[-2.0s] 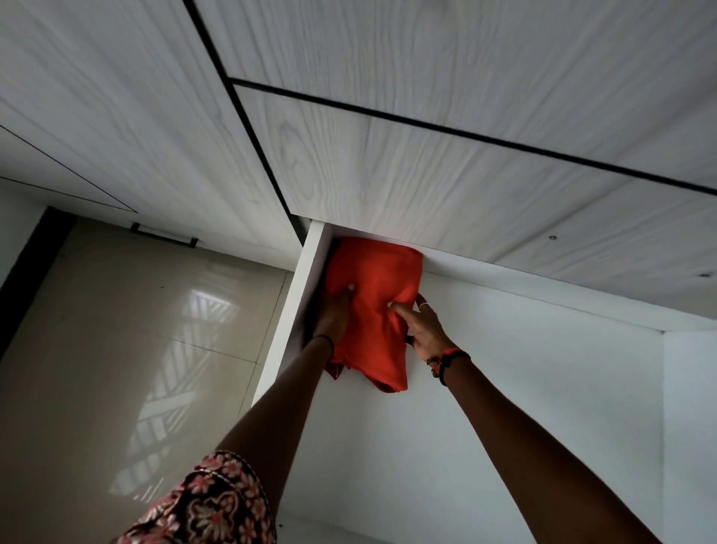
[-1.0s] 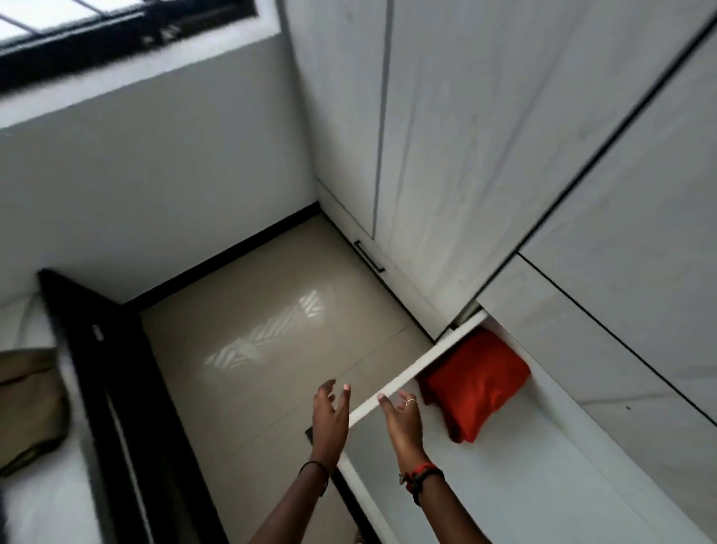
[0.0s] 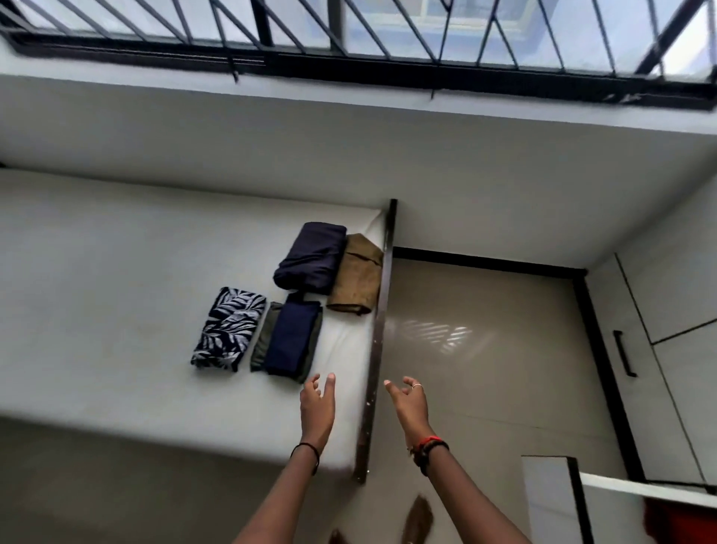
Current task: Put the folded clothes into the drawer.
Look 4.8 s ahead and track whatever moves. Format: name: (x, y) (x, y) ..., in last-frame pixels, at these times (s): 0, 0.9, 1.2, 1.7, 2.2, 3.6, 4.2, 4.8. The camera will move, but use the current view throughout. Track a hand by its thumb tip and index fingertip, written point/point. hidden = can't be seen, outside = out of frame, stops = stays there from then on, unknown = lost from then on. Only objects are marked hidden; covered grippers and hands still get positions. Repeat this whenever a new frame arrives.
folded navy and grey garment: (288, 338) (288, 338) (288, 338) (291, 337) (292, 331) (466, 361) (626, 505) outside
left hand: (329, 376)/(319, 374) (273, 331)/(265, 338) (279, 322)/(263, 329) (284, 319)/(272, 335) (286, 321)/(282, 326) (458, 336)/(444, 334) (631, 465)/(612, 451) outside
right hand: (383, 384)/(401, 381) (312, 330)/(331, 336) (297, 320)/(323, 331) (290, 325)/(299, 330) (293, 321)/(301, 322) (478, 352)/(479, 349) (651, 504)/(643, 492) outside

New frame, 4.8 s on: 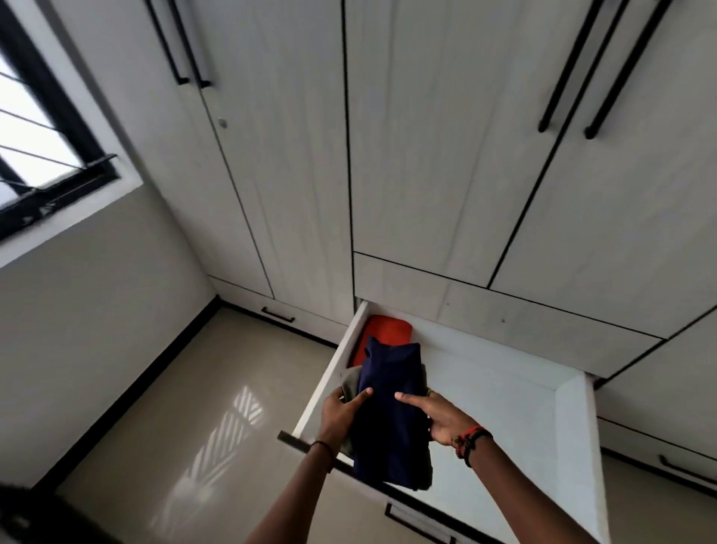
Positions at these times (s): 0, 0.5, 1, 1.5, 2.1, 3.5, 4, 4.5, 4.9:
folded navy and grey garment: (390, 415) (452, 389) (444, 420) (435, 386) (433, 379) (429, 370) stops
left hand: (374, 394)/(366, 397) (440, 368)/(430, 373) (436, 400)/(420, 397) (430, 369)/(425, 360) (421, 371)/(408, 361) (387, 372)/(367, 369) (264, 409)/(244, 413) outside outside
right hand: (393, 399)/(394, 395) (460, 372)/(459, 372) (450, 406)/(450, 410) (441, 374)/(443, 375) (435, 384)/(449, 384) (417, 382)/(430, 369) (315, 397)/(326, 375) outside/(152, 488) outside

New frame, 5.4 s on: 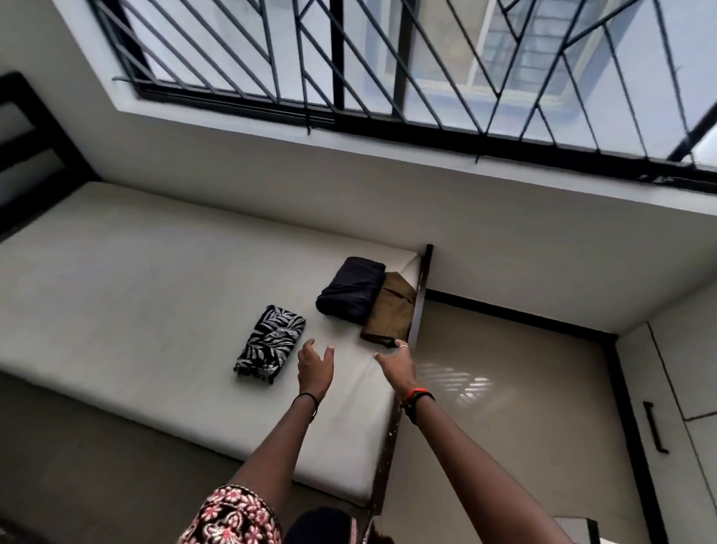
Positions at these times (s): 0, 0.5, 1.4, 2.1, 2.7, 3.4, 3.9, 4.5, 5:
folded black and white leaf-print garment: (270, 342) (270, 342) (273, 344) (287, 329) (364, 343) (500, 385) (611, 486) outside outside
left hand: (330, 348)/(312, 343) (260, 335)/(253, 338) (264, 334)/(258, 336) (280, 316)/(286, 321) (358, 329)/(358, 331) (498, 361)/(490, 366) (624, 455)/(603, 454) outside outside
right hand: (377, 357)/(396, 345) (318, 344)/(333, 336) (272, 341)/(290, 343) (288, 320)/(293, 328) (365, 339)/(365, 336) (508, 387)/(503, 384) (630, 495)/(625, 491) outside outside

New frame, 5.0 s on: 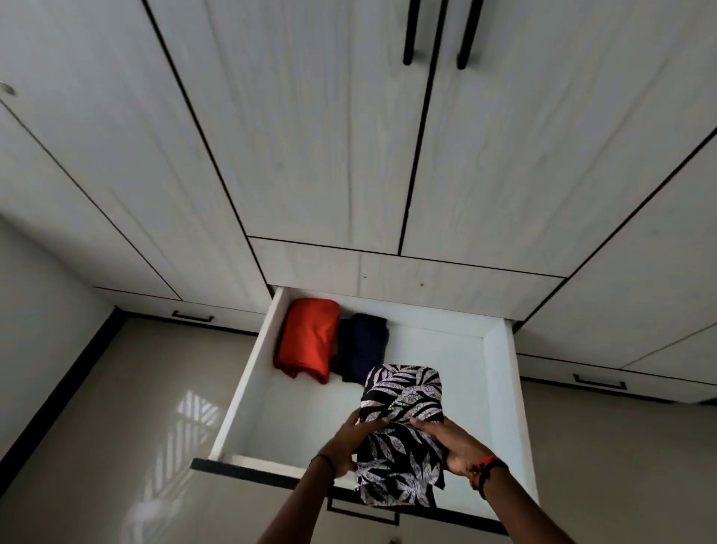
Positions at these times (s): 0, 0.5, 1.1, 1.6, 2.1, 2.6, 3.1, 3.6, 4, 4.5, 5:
folded black and white leaf-print garment: (401, 435) (419, 410) (413, 359) (415, 360) (413, 359) (413, 359) hidden hidden hidden hidden hidden
left hand: (393, 423)/(383, 411) (412, 402)/(409, 395) (405, 364)/(395, 349) (403, 364)/(390, 355) (373, 378)/(360, 373) (219, 449)/(207, 444) outside outside outside outside outside
right hand: (407, 426)/(404, 420) (431, 412)/(434, 412) (426, 371)/(425, 357) (423, 369)/(435, 370) (401, 391)/(408, 384) (287, 430)/(294, 408) outside outside outside outside outside

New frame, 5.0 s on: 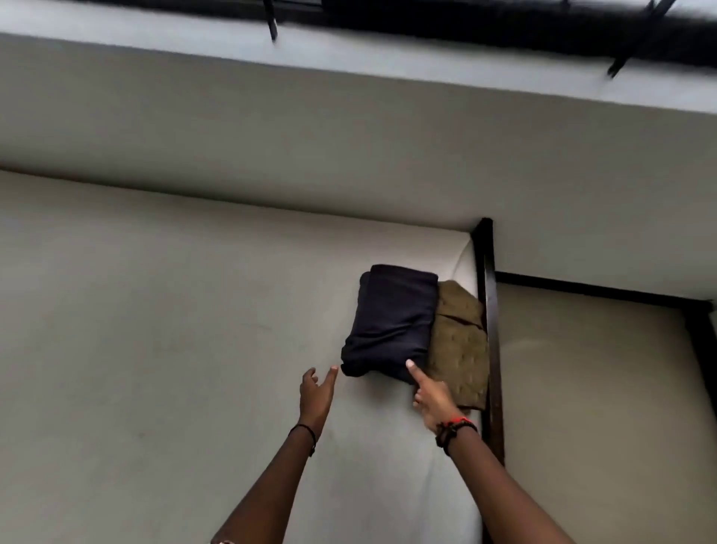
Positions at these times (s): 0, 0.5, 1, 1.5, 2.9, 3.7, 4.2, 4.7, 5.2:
folded dark purple garment: (392, 322) (393, 322) (387, 342) (357, 430) (450, 489) outside outside hidden hidden
left hand: (335, 366)/(316, 368) (374, 335)/(367, 343) (365, 361)/(363, 369) (336, 461)/(333, 463) (431, 447)/(413, 443) outside outside unknown
right hand: (404, 365)/(420, 382) (391, 344)/(395, 348) (391, 373)/(402, 376) (361, 467)/(371, 467) (466, 450)/(456, 443) outside outside unknown

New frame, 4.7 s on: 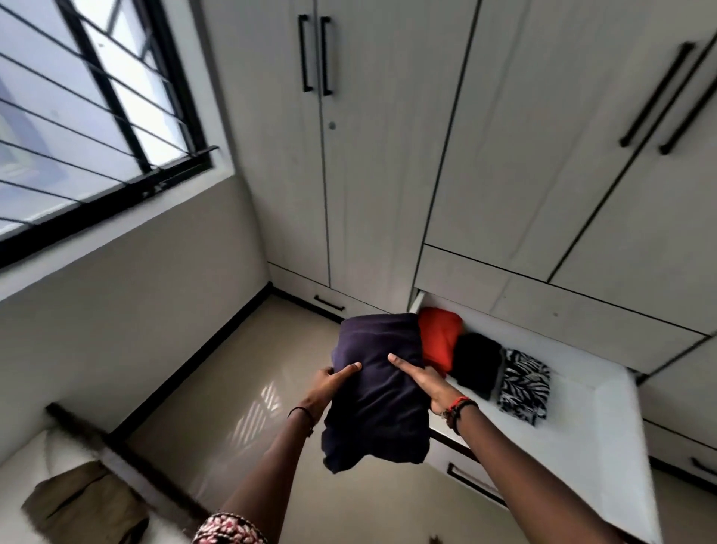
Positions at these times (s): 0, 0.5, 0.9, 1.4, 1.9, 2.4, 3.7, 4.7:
folded dark purple garment: (376, 390) (501, 369) (507, 365) (456, 371) (433, 376) (424, 378) (426, 362) hidden
left hand: (361, 364)/(356, 378) (476, 354)/(468, 364) (486, 360)/(480, 368) (442, 371)/(436, 381) (416, 378)/(412, 380) (406, 383)/(397, 381) (303, 402)/(306, 413) outside
right hand: (387, 359)/(389, 365) (500, 354)/(494, 364) (507, 362)/(503, 376) (458, 368)/(457, 389) (433, 386)/(433, 393) (424, 389)/(429, 395) (356, 376)/(366, 369) (126, 519)/(152, 499)

